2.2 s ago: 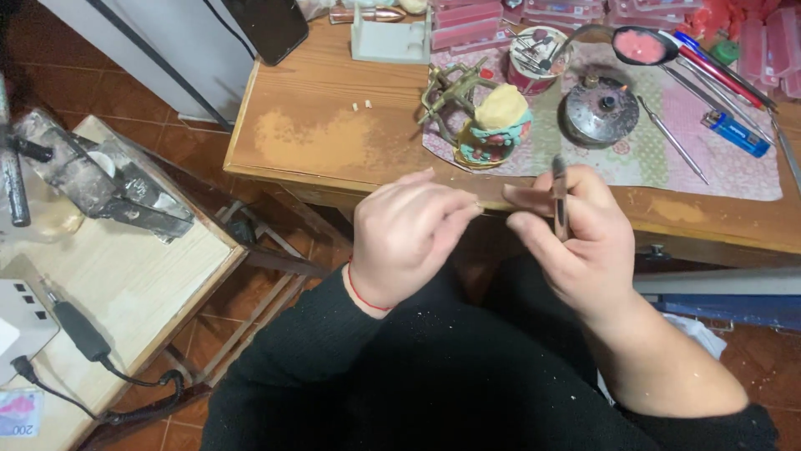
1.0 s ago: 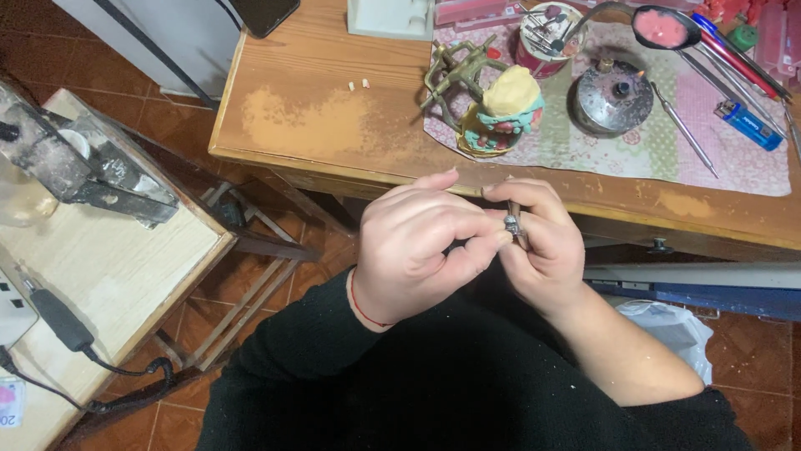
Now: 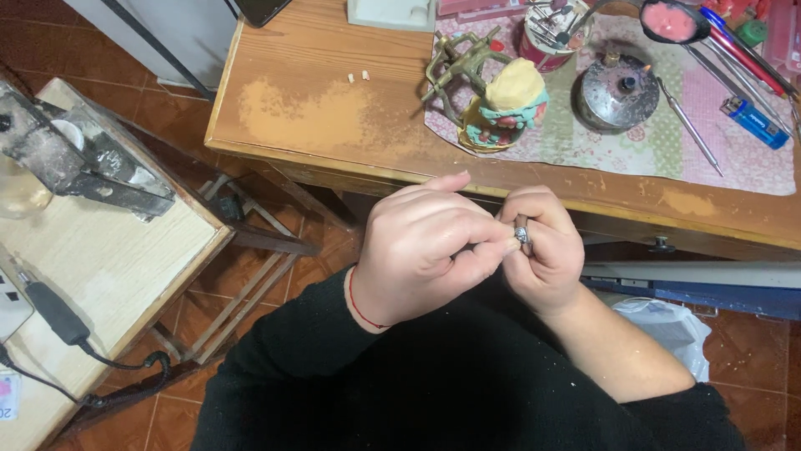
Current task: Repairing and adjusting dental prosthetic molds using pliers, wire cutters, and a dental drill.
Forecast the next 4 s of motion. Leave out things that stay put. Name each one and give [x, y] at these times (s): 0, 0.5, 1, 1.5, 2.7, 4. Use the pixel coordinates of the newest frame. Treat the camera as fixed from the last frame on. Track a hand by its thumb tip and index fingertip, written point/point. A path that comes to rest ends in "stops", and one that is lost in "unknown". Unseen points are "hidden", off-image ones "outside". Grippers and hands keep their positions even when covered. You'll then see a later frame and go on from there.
metal pliers: [522, 232] [522, 250] [520, 268] [519, 231] [602, 218] [575, 230]
small bent wire: [516, 239] [521, 256] hidden hidden [524, 229] [520, 224]
left hand: [506, 238]/[496, 233] [514, 252]/[510, 247] [518, 272]/[521, 260] [509, 249]/[515, 244] [509, 234]/[512, 229] [505, 223]/[512, 218]
right hand: [496, 231]/[504, 232] [496, 241]/[506, 247] [497, 258]/[503, 269] [508, 248]/[494, 240] [528, 234]/[535, 232] [515, 224]/[531, 225]

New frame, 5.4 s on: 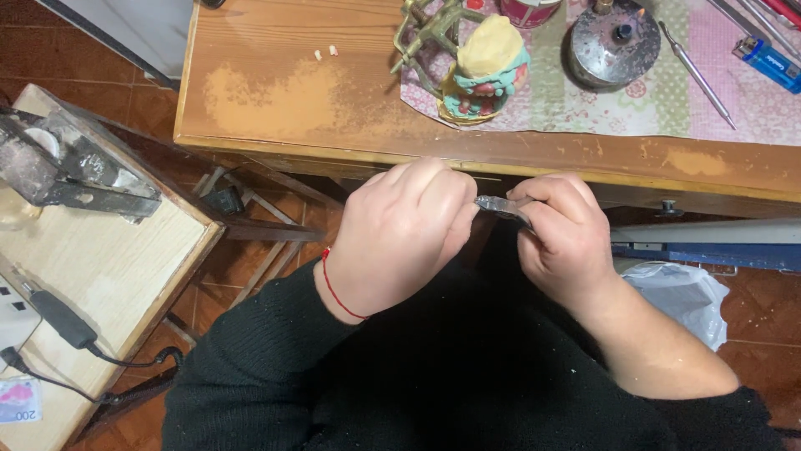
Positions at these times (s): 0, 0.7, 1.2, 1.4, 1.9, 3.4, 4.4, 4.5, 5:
metal pliers: [504, 208] [508, 216] [499, 224] [498, 229] [497, 254] [500, 278] [516, 267] [511, 259] [525, 231]
small bent wire: [477, 202] [479, 199] [480, 208] [482, 215] [491, 245] [493, 274] [504, 263] [496, 249] [522, 254]
left hand: [469, 201]/[461, 199] [467, 218]/[475, 190] [475, 213]/[472, 205] [476, 217]/[473, 212] [483, 241]/[479, 239] [489, 268]/[488, 268] [500, 262]/[493, 251] [497, 255]/[487, 243] [514, 245]/[514, 248]
right hand: [525, 213]/[514, 209] [522, 228]/[504, 235] [507, 233]/[493, 240] [501, 240]/[494, 252] [488, 280]/[512, 291] [487, 309]/[515, 308] [508, 293]/[499, 300] [506, 278]/[478, 273] [485, 243]/[481, 211]

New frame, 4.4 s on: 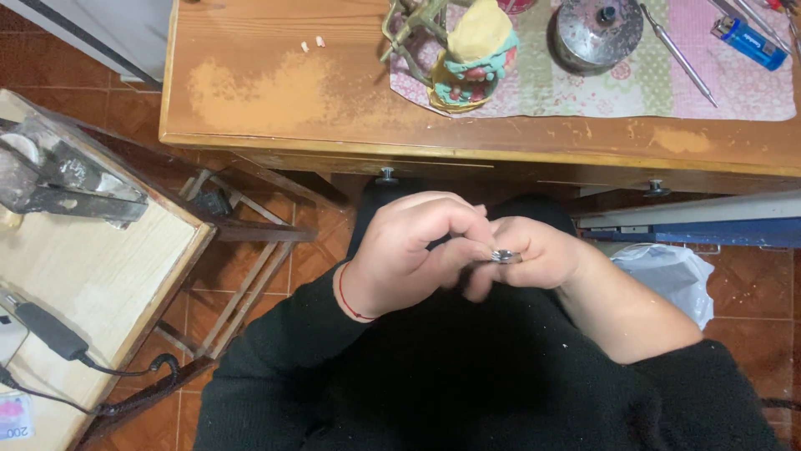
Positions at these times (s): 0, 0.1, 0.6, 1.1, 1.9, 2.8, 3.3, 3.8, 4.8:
metal pliers: [506, 257] [501, 249] [512, 221] [516, 228] [512, 234] [523, 237] [520, 235] [524, 233] [531, 237]
small bent wire: [493, 253] [485, 239] [510, 242] [516, 251] hidden hidden hidden [521, 262] [527, 264]
left hand: [488, 251]/[482, 240] [486, 244]/[475, 232] [501, 233]/[502, 236] [503, 239]/[505, 242] [487, 260]/[506, 252] [504, 248]/[514, 252] [514, 247]/[509, 243] [514, 257]/[498, 256] [519, 268]/[503, 272]
right hand: [499, 283]/[491, 290] [497, 268]/[468, 265] [473, 234]/[469, 202] [465, 237]/[470, 197] [466, 246]/[461, 212] [469, 257]/[479, 216] [468, 239]/[480, 209] [473, 232]/[479, 197] [480, 216]/[485, 203]

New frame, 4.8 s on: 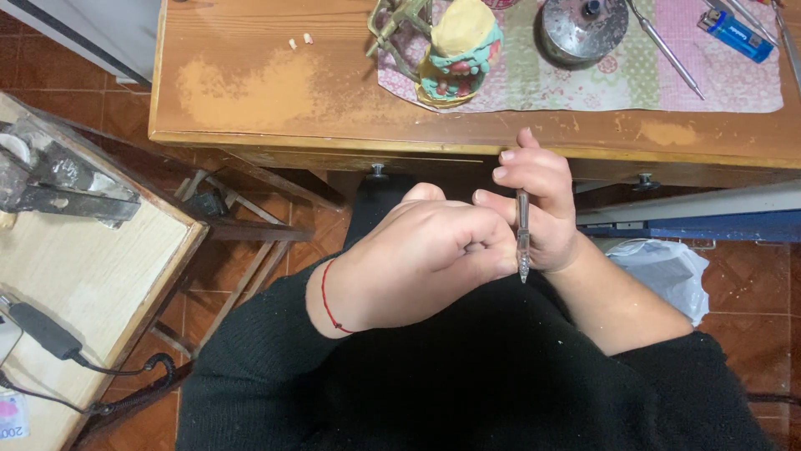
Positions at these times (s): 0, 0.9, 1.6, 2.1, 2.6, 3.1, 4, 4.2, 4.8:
metal pliers: [522, 233] [522, 220] [521, 221] [522, 218] [528, 217] [518, 206] [523, 220] [526, 228] [526, 230]
small bent wire: [517, 259] [521, 239] [520, 237] [521, 229] [521, 213] [517, 216] [515, 237] [518, 246] [518, 248]
left hand: [507, 263]/[492, 268] [509, 240]/[498, 248] [512, 237]/[497, 246] [514, 233]/[505, 242] [512, 220]/[524, 234] [507, 219]/[512, 235] [509, 236]/[499, 256] [511, 247]/[498, 262] [511, 251]/[497, 263]
right hand: [472, 213]/[476, 199] [466, 213]/[478, 185] [468, 214]/[476, 187] [478, 221]/[482, 197] [472, 218]/[480, 167] [475, 204]/[486, 153] [478, 217]/[485, 175] [480, 215]/[487, 180] [477, 215]/[483, 187]

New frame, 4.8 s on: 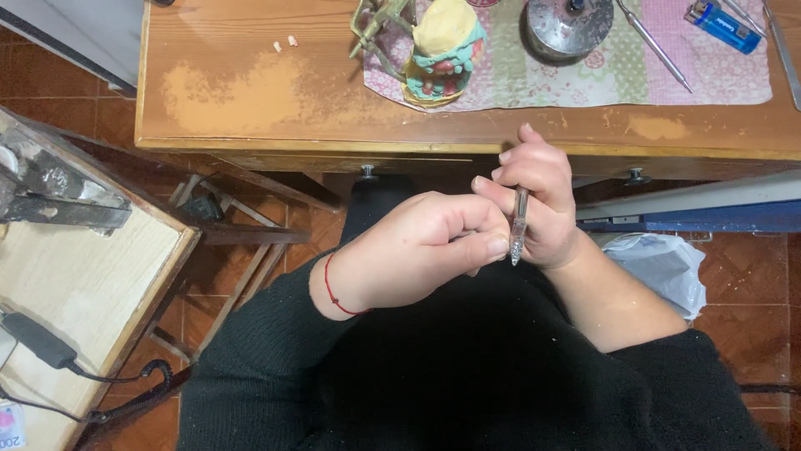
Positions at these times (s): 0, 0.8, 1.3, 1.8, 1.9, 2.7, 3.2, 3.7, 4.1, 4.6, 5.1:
metal pliers: [518, 227] [526, 227] [529, 232] [530, 236] [529, 236] [513, 219] [785, 85] [737, 52] [738, 42] [725, 29] [725, 29]
small bent wire: [509, 246] [518, 248] [527, 252] hidden hidden hidden hidden hidden hidden [472, 112] [459, 118]
left hand: [502, 248]/[488, 261] [511, 251]/[497, 252] [522, 259]/[520, 244] [520, 260]/[522, 253] [519, 257]/[522, 253] [491, 223]/[499, 224] [483, 181]/[481, 170] [437, 138]/[447, 145] [422, 143]/[432, 144] [456, 125]/[463, 123] [447, 128]/[457, 129]
right hand: [469, 213]/[474, 184] [469, 209]/[479, 193] [485, 225]/[489, 202] [482, 237]/[494, 215] [480, 240]/[496, 216] [492, 215]/[490, 209] [726, 131]/[735, 108] [717, 81]/[747, 84] [719, 74]/[740, 71] [450, 137]/[473, 115] [464, 118]/[469, 107]

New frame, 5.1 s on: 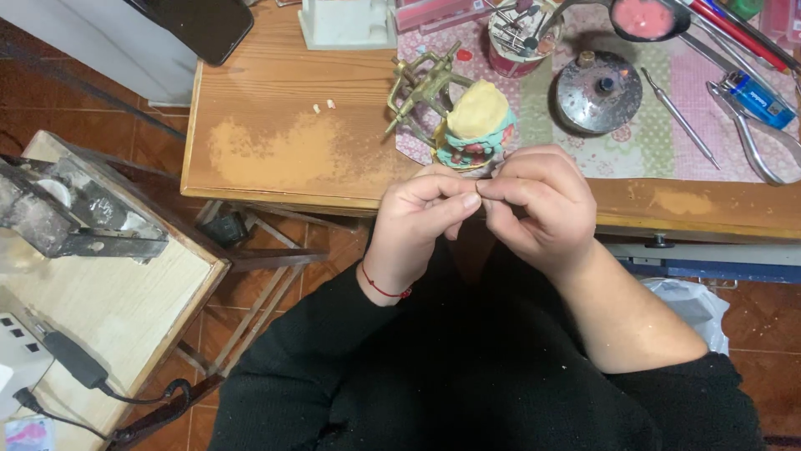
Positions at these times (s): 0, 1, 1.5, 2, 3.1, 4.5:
metal pliers: [750, 129] [750, 129] [750, 129] [750, 129] outside [473, 264]
small bent wire: [479, 190] [481, 198] [483, 208] [502, 224] [509, 229] [448, 230]
left hand: [467, 198]/[477, 198] [467, 198]/[466, 201] [476, 208]/[471, 205] [495, 226]/[496, 215] [487, 241]/[495, 236] [441, 247]/[436, 224]
right hand: [485, 191]/[490, 186] [494, 203]/[498, 195] [492, 209]/[500, 211] [505, 224]/[511, 227] [775, 194]/[772, 185] [490, 271]/[464, 272]

